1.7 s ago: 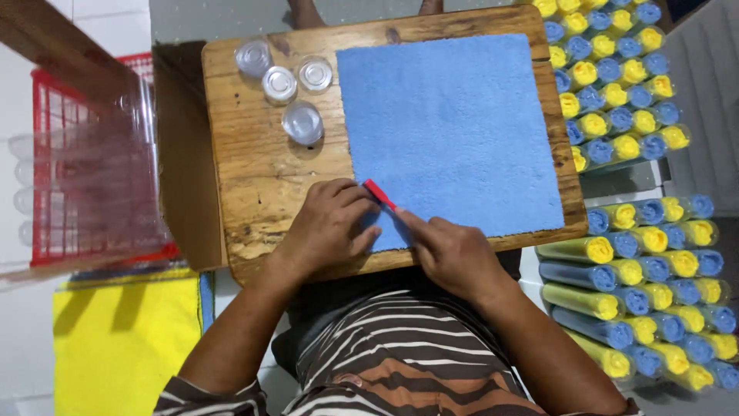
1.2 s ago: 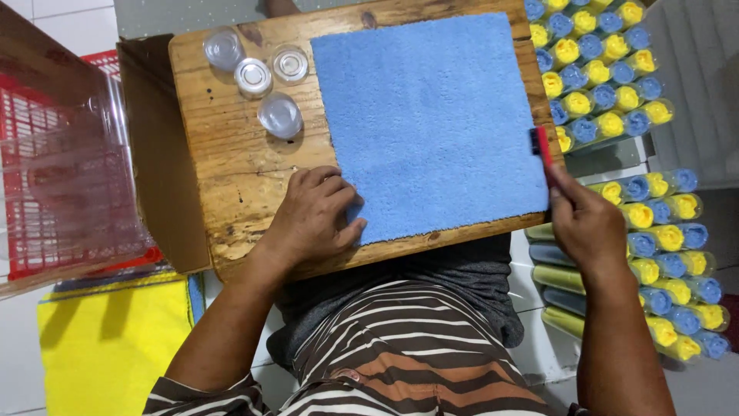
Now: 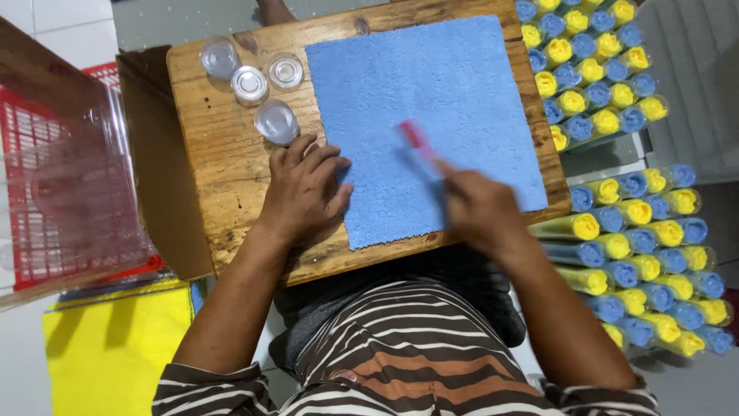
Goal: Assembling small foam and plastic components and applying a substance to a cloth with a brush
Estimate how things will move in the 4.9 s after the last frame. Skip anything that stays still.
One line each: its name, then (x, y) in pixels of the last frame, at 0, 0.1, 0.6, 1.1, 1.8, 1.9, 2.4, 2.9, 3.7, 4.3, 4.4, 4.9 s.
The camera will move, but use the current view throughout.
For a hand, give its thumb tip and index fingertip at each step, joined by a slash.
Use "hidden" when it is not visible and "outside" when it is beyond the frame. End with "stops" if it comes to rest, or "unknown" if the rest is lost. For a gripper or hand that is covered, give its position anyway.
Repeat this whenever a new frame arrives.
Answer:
red brush with black bristles: (432, 159) (377, 168) (510, 146) (372, 157) (543, 119) (481, 123) (430, 134) (458, 109) (540, 95) (415, 114) (464, 106) (387, 105)
left hand: (350, 187)/(346, 166) (350, 187)/(346, 166) (348, 185)/(344, 164) (348, 176)/(343, 151) (349, 175)/(344, 153) (351, 167)/(345, 144) (348, 172)/(338, 143) (346, 164)/(341, 135) (346, 166)/(339, 136) (345, 156)/(336, 126) (344, 155)/(336, 125) (340, 141)/(335, 113)
right hand: (448, 187)/(435, 167) (397, 197)/(378, 174) (525, 179)/(512, 152) (395, 188)/(375, 166) (548, 156)/(545, 125) (495, 157)/(487, 132) (446, 161)/(425, 136) (475, 146)/(463, 117) (547, 127)/(543, 98) (434, 144)/(414, 117) (482, 137)/(463, 110) (410, 138)/(393, 112)

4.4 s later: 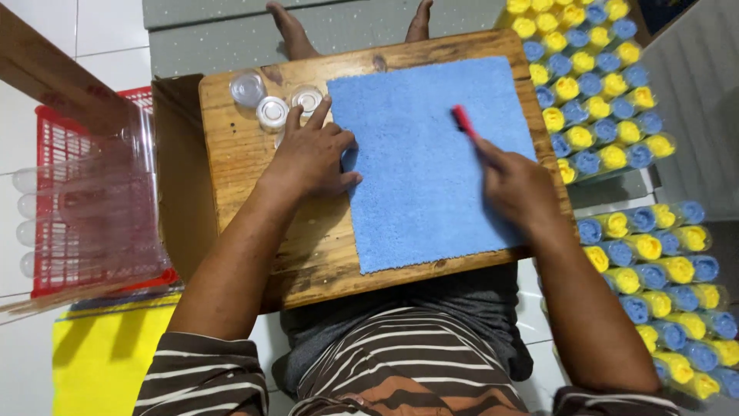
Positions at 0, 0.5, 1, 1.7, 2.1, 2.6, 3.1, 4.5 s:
red brush with black bristles: (473, 136) (400, 134) (508, 123) (401, 130) (536, 104) (388, 122) (514, 85) (427, 93)
left hand: (357, 179)/(351, 150) (354, 166)/(350, 139) (354, 167)/(349, 140) (353, 154)/(348, 132) (352, 153)/(349, 129) (352, 147)/(345, 111) (353, 148)/(348, 107) (350, 151)/(346, 104)
right hand: (491, 166)/(473, 140) (421, 165)/(405, 140) (521, 154)/(506, 129) (419, 157)/(399, 135) (544, 134)/(537, 107) (405, 148)/(385, 122) (523, 118)/(510, 89) (445, 120)/(426, 94)

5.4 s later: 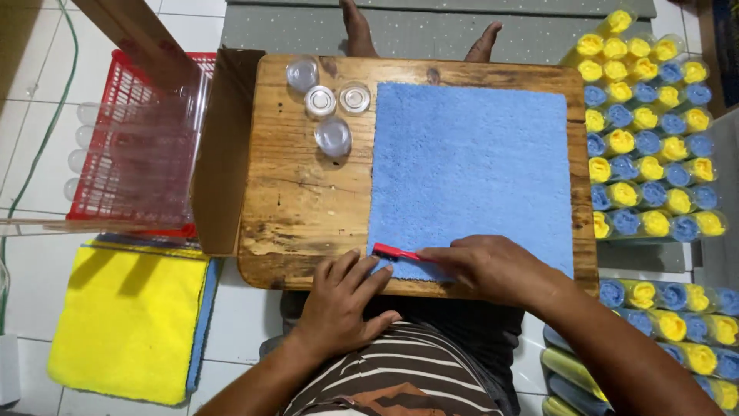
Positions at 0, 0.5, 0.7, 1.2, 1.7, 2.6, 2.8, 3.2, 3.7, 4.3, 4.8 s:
red brush with black bristles: (418, 257) (417, 177) (424, 95) (429, 242) (435, 103) (452, 162) (466, 80) (469, 240) (472, 127) (488, 255) (492, 115)
left hand: (399, 315)/(389, 270) (401, 298)/(386, 267) (397, 297)/(387, 268) (414, 319)/(406, 277) (413, 311)/(409, 273) (431, 324)/(430, 273) (427, 323)/(432, 273) (451, 327)/(447, 275) (448, 324)/(450, 272) (469, 328)/(465, 271) (461, 325)/(467, 272)
right hand: (448, 286)/(417, 255) (434, 185)/(419, 174) (455, 109)/(428, 92) (458, 245)/(431, 238) (467, 113)/(443, 99) (485, 172)/(462, 159) (490, 91)/(473, 74) (507, 249)/(478, 237) (498, 136)/(479, 121) (521, 259)/(492, 252) (523, 127)/(503, 110)

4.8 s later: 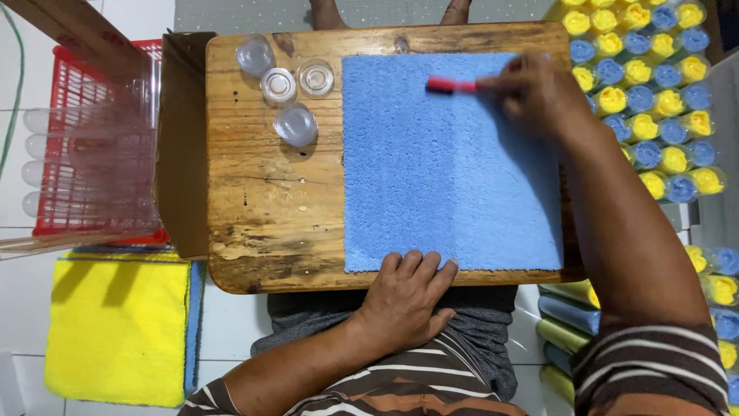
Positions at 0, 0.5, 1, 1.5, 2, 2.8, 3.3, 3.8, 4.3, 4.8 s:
red brush with black bristles: (471, 87) (493, 208) (493, 115) (508, 166) (518, 163) (535, 246) (541, 58) (559, 249) (564, 63) (575, 244)
left hand: (451, 316)/(453, 262) (470, 321)/(472, 266) (469, 313)/(475, 261) (489, 320)/(492, 268) (478, 314)/(493, 263) (501, 316)/(500, 259) (496, 317)/(504, 260) (524, 322)/(526, 260) (517, 321)/(528, 262) (541, 318)/(540, 256)
right hand: (506, 97)/(483, 80) (531, 213)/(497, 203) (518, 129)/(500, 108) (534, 175)/(509, 159) (547, 174)/(519, 166) (564, 254)/(536, 241) (564, 76)/(544, 49) (579, 263)/(556, 242) (572, 74)/(556, 55) (590, 260)/(567, 242)

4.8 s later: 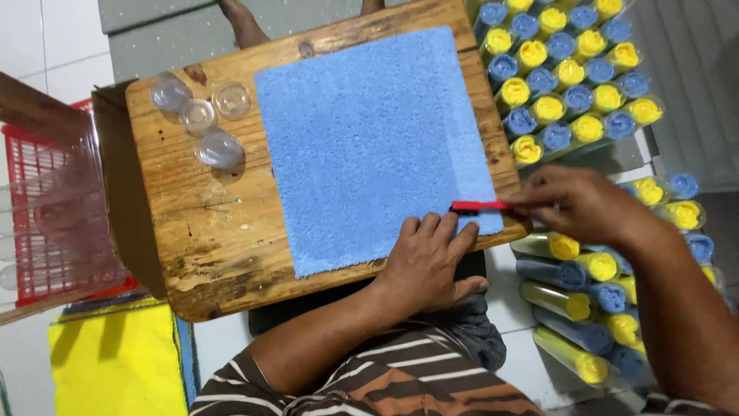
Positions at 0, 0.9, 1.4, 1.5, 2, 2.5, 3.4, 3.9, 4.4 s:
red brush with black bristles: (497, 206) (473, 123) (429, 194) (366, 227) (218, 254) stops
blue microfiber cloth: (376, 150) (376, 150) (376, 150) (376, 150) (376, 150) (376, 150) (383, 178) (380, 150) (387, 132)
left hand: (486, 285)/(471, 225) (475, 278)/(469, 230) (436, 243)/(428, 209) (380, 236)/(384, 217) (231, 250)/(224, 261) (317, 288)/(312, 271) (321, 301)/(314, 296) (283, 178)/(270, 180) (282, 100)/(269, 95)
right hand: (528, 217)/(505, 205) (503, 139)/(482, 127) (450, 212)/(442, 197) (397, 245)/(387, 231) (443, 238)/(441, 222) (464, 242)/(463, 238) (487, 262)/(478, 253) (482, 129)/(468, 116) (439, 58)/(442, 50)

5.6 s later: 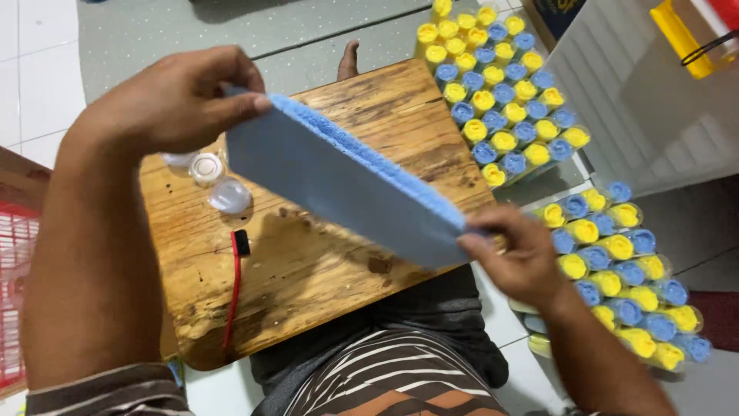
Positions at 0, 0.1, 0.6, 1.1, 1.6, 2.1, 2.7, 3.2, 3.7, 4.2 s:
blue microfiber cloth: (344, 179) (334, 195) (351, 209) (365, 202) (370, 197) (368, 190) (368, 193) (373, 188) (367, 185) (367, 185)
left hand: (257, 107)/(255, 96) (285, 94)/(282, 85) (349, 126)/(343, 121) (365, 112)/(357, 108) (369, 108)/(363, 105) (380, 158)/(359, 122) (357, 122)/(349, 98) (364, 111)/(351, 40) (394, 174)/(388, 136) (410, 235)/(416, 206)
right hand: (463, 241)/(469, 219) (440, 246)/(442, 230) (421, 238)/(427, 237) (435, 234)/(444, 235) (441, 229)/(453, 233) (384, 247)/(382, 210) (400, 249)/(394, 211) (401, 257)/(400, 216) (381, 265)/(376, 226) (424, 273)/(412, 251)

